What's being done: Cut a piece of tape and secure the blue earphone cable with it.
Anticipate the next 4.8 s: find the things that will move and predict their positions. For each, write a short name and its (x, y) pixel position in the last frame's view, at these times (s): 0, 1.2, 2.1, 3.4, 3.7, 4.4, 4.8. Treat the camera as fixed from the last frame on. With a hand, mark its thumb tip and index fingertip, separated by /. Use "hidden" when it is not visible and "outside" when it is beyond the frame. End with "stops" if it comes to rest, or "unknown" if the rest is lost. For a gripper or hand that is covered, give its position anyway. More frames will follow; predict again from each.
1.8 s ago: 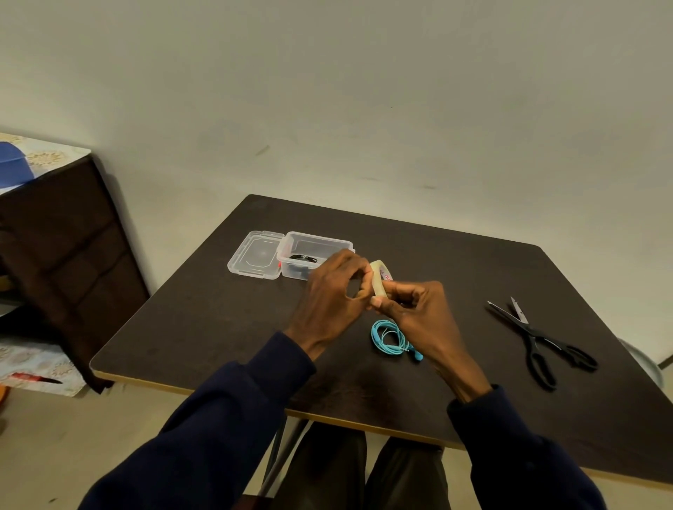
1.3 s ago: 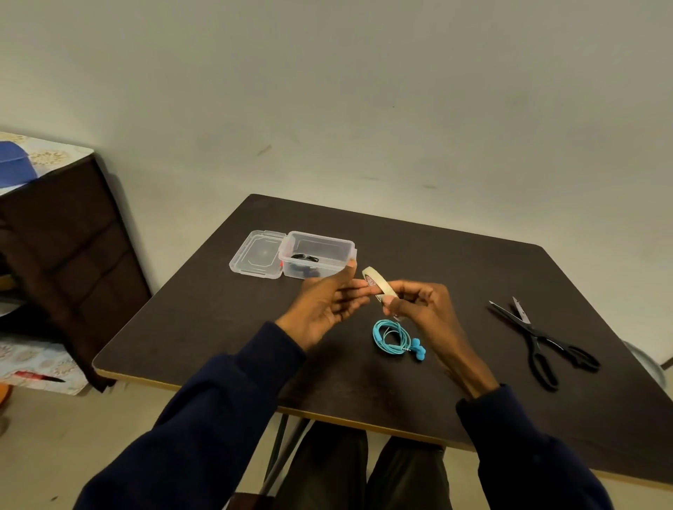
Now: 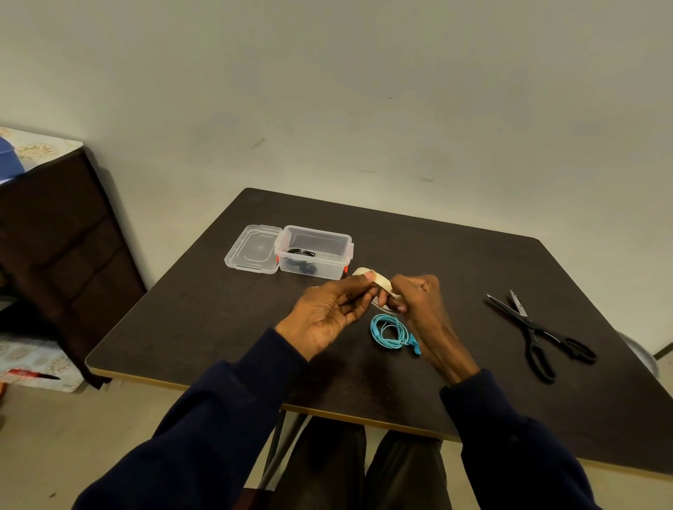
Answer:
roll of clear tape: (379, 287) (392, 288) (409, 302) (438, 308) (439, 313) (443, 304) (429, 298)
left hand: (371, 282)/(366, 280) (385, 294)/(385, 279) (399, 281)/(401, 286) (448, 272)/(435, 274) (454, 266)/(442, 259) (461, 254)/(457, 248) (456, 254)/(451, 247)
right hand: (388, 282)/(381, 305) (394, 305)/(383, 296) (417, 313)/(408, 306) (441, 303)/(438, 295) (442, 294)/(434, 303) (495, 322)/(497, 309) (530, 355)/(557, 349)

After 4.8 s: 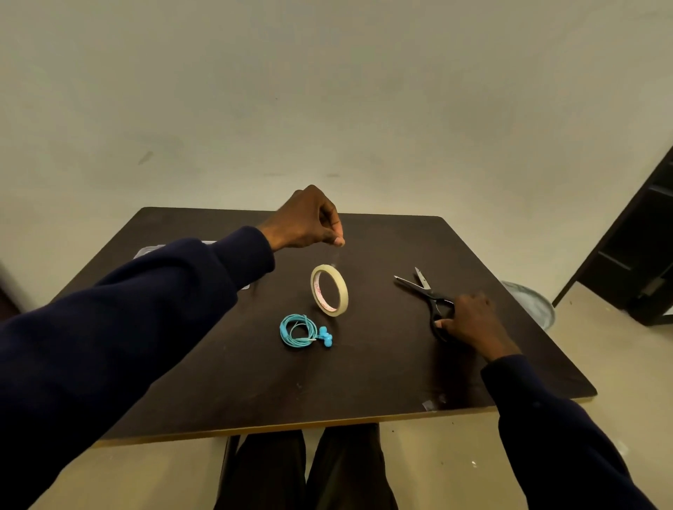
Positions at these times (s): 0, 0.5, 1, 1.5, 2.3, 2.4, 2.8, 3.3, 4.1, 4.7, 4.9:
roll of clear tape: (329, 290) (322, 290) (315, 289) (313, 289) (312, 292) (312, 292) (337, 305) (337, 305) (359, 303) (428, 291) (428, 291)
black-handled scissors: (433, 300) (424, 307) (396, 310) (374, 277) (359, 277) (362, 276) (400, 305) (430, 302) (432, 308) stops
small piece of clear tape: hidden hidden hidden hidden hidden hidden (313, 244) (323, 257) (306, 267) (319, 283) (312, 280)
left hand: (343, 243)/(338, 238) (329, 241)/(323, 236) (325, 240)/(318, 235) (320, 240)/(315, 236) (318, 236)/(312, 233) (319, 235)/(313, 231) (315, 236)/(309, 232) (326, 251)/(320, 247) (309, 262)/(302, 259) (318, 278)/(313, 274) (313, 274)/(310, 272)
right hand: (434, 324)/(455, 313) (437, 323)/(440, 317) (417, 326)/(418, 309) (390, 304)/(393, 271) (378, 292)/(377, 271) (379, 293)/(378, 272) (421, 323)/(425, 304) (443, 323)/(452, 310) (375, 317)/(367, 314) (342, 283)/(343, 274) (310, 285)/(313, 273)

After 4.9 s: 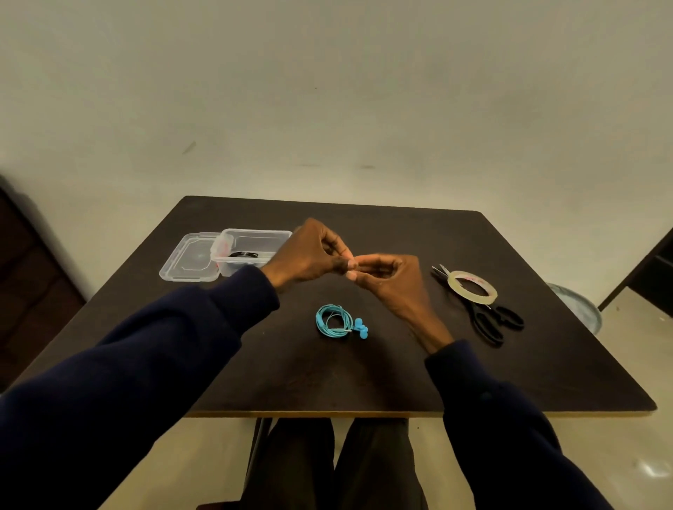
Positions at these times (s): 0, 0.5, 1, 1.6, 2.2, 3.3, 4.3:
small piece of clear tape: (351, 270) (351, 275) (353, 268) (354, 274) (338, 295) stops
left hand: (352, 265)/(349, 263) (337, 261)/(333, 263) (338, 323)/(325, 303) (329, 312)/(328, 307) (326, 304)/(332, 303) (338, 301)/(341, 293) (336, 302)/(336, 285)
right hand: (350, 276)/(352, 264) (353, 277)/(355, 270) (351, 275)/(355, 255) (353, 277)/(359, 257) (337, 294)/(347, 264) (337, 291)/(349, 264) (341, 286)/(340, 286)

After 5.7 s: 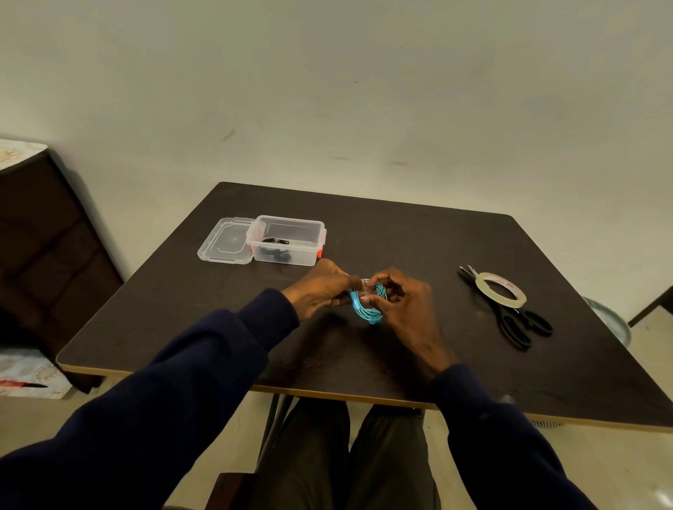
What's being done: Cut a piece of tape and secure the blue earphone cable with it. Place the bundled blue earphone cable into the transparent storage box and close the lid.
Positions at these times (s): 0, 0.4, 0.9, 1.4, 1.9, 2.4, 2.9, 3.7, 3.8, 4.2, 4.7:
coiled blue earphones: (368, 304) (368, 303) (365, 301) (362, 287) (361, 271) (385, 258) (394, 256) (373, 285) stops
transparent storage box: (287, 241) (287, 241) (287, 241) (287, 241) (287, 241) (293, 239) (341, 267) (360, 286) stops
left hand: (362, 284)/(361, 289) (360, 285)/(362, 284) (363, 282)/(365, 276) (358, 264)/(354, 262) (271, 236)/(272, 232) (258, 235)/(258, 231) (310, 268)/(303, 260) (331, 285)/(320, 276) stops
right hand: (365, 298)/(370, 282) (373, 282)/(372, 278) (369, 276)/(368, 274) (369, 260)/(362, 267) (368, 254)/(366, 255) (394, 244)/(392, 243) (400, 240)/(400, 243) (375, 273)/(380, 272) (370, 275)/(379, 269) (372, 273)/(382, 262) (379, 269)/(377, 266)

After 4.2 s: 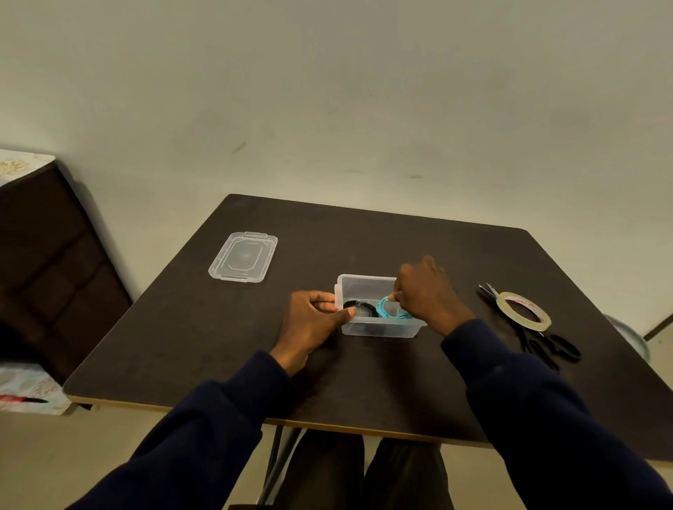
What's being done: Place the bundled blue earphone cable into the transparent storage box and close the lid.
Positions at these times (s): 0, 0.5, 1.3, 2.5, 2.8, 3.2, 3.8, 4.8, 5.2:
transparent box lid: (243, 257) (243, 257) (243, 257) (243, 257) (243, 257) (243, 257) (248, 256) (396, 288) (391, 288)
left hand: (355, 311)/(341, 302) (355, 310)/(341, 301) (355, 310)/(340, 301) (352, 308)/(341, 298) (342, 311)/(336, 296) (348, 301)/(344, 287) (244, 290)/(243, 281) (355, 273)/(359, 274) (355, 278)/(357, 282)
right hand: (391, 294)/(401, 283) (398, 290)/(396, 286) (398, 312)/(391, 304) (422, 278)/(418, 273) (429, 302)/(432, 290) (435, 303)/(437, 292) (434, 298)/(438, 286) (435, 288)/(437, 293) (428, 287)/(431, 303)

